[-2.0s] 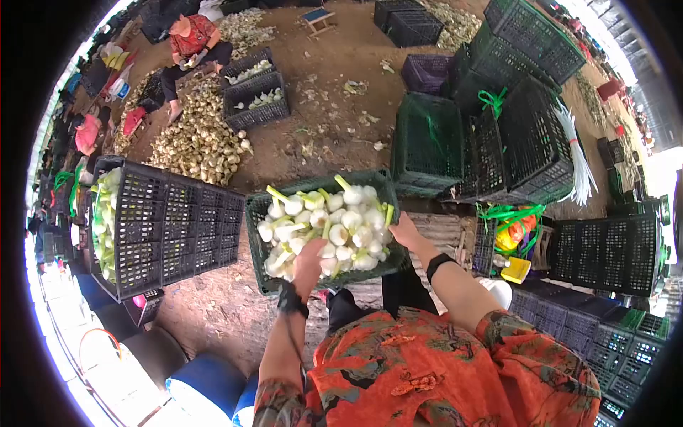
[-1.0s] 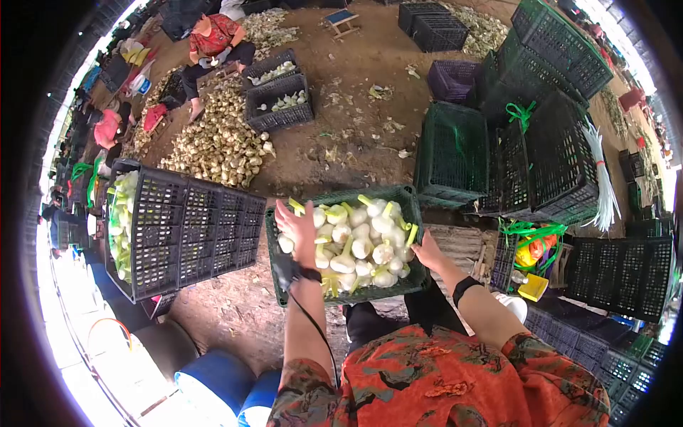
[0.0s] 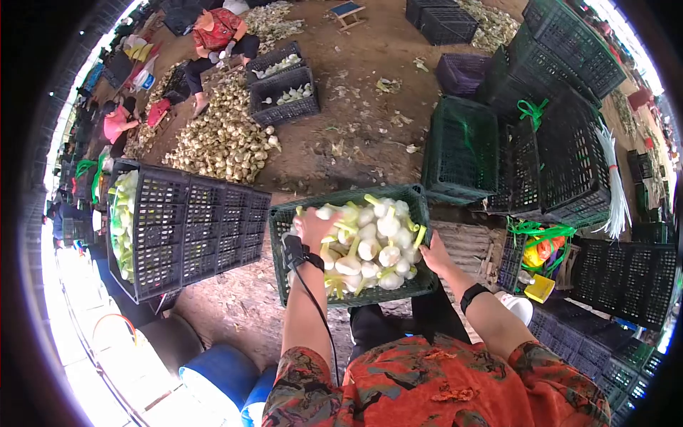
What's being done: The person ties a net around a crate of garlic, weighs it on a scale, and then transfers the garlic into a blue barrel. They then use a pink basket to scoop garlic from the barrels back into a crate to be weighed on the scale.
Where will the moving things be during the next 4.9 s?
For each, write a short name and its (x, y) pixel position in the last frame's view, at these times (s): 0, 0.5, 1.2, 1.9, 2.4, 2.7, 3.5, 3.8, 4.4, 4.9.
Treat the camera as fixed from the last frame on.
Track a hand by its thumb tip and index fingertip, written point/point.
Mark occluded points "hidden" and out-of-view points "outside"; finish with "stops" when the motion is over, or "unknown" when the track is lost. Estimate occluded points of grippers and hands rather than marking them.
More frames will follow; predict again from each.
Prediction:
scrap of white garlic skin: hidden hidden hidden hidden hidden hidden (337, 233) (388, 252) hidden hidden
left hand: (336, 213)/(309, 211) (338, 228)/(321, 213) (281, 272)/(279, 274) (280, 290)/(287, 291) (273, 287)/(275, 285) (277, 285)/(282, 283) (279, 288)/(281, 285) (274, 289)/(279, 289) (262, 289)/(268, 292) (266, 205)/(267, 222)
right hand: (421, 245)/(426, 231) (421, 246)/(428, 234) (421, 247)/(431, 233) (434, 268)/(429, 270) (446, 284)/(448, 289) (379, 243)/(387, 235) (345, 233)/(349, 234) (403, 250)/(405, 250) (421, 256)/(434, 246) (426, 257)/(435, 252)

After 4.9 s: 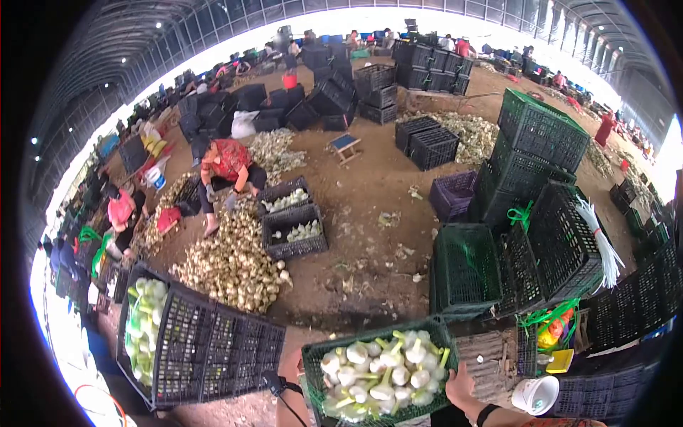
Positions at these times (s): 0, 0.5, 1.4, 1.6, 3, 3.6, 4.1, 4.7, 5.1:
green mesh net bag of garlic: (381, 374) (385, 368) (431, 355) (440, 353) (414, 376) (417, 374) (401, 380) (388, 386) (389, 380)
white plastic tie strip: hidden hidden hidden hidden hidden (574, 309) (457, 333) (452, 345) (473, 298)
left hand: (297, 341)/(299, 357) (303, 319)/(302, 325) (443, 312)/(438, 312) (456, 300)/(451, 303) (436, 351)/(433, 351) (444, 351)/(439, 349) (436, 409)/(427, 389) (420, 387)/(421, 385) (422, 374)/(419, 367)
right hand: (453, 371)/(460, 365) (453, 371)/(458, 366) (459, 368)/(468, 356) (458, 369)/(469, 354) (504, 347)/(504, 341) (552, 343)/(551, 344) (449, 383)/(463, 345) (447, 321)/(446, 325) (510, 283)/(504, 273)

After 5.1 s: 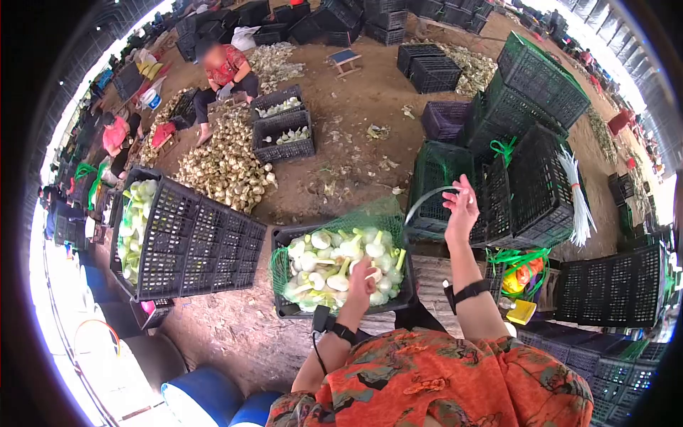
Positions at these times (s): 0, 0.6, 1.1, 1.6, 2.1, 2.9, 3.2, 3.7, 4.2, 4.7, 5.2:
white plastic tie strip: (427, 195) (367, 221) (370, 224) (359, 230) (365, 230) (376, 207) (394, 221) (353, 222) (330, 265) (319, 270) (359, 294)
left hand: (371, 262)/(371, 258) (356, 229)/(368, 235) (361, 238)/(363, 243) (328, 283)/(331, 279) (350, 255)/(352, 255) (323, 260)/(327, 257) (324, 255)/(327, 253) (297, 248)/(304, 251) (312, 242)/(348, 257) (349, 258)/(360, 277) (343, 251)/(347, 262)
right hand: (464, 188)/(461, 179) (374, 241)/(377, 240) (368, 271)/(364, 262) (362, 263)/(363, 263) (352, 264)/(349, 244) (358, 248)/(370, 231) (352, 244)/(364, 207) (331, 257)/(330, 252) (339, 282)/(334, 273) (331, 290)/(329, 281) (393, 323)/(391, 310)

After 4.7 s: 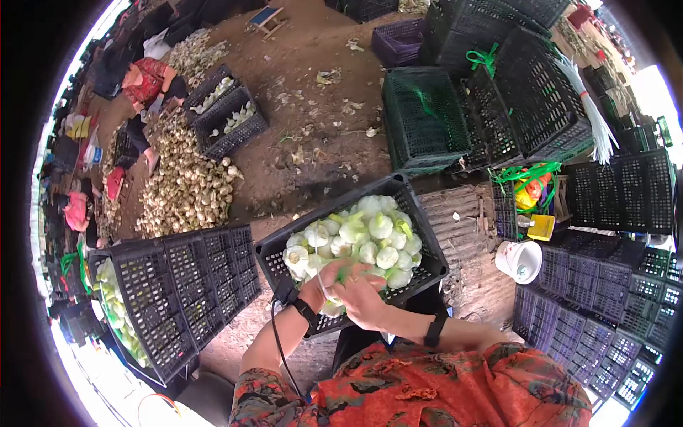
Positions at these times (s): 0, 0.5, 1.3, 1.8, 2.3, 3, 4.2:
green mesh net bag of garlic: (354, 251) (354, 252) (358, 252) (349, 253) (338, 253) (337, 265) (331, 274)
white plastic tie strip: (323, 283) (381, 292) (374, 304) (350, 246) hidden hidden (346, 294)
left hand: (353, 255)/(374, 270) (341, 245)/(352, 258) (359, 258)/(358, 280) (361, 261)/(362, 276) (353, 249)/(354, 254) (353, 254)/(353, 257) (339, 260)/(345, 263)
right hand: (347, 300)/(340, 292) (432, 314)/(425, 301) (394, 303)/(413, 309) (361, 205)/(373, 213) (293, 335)/(296, 327) (312, 299)/(305, 299) (356, 296)/(354, 297)

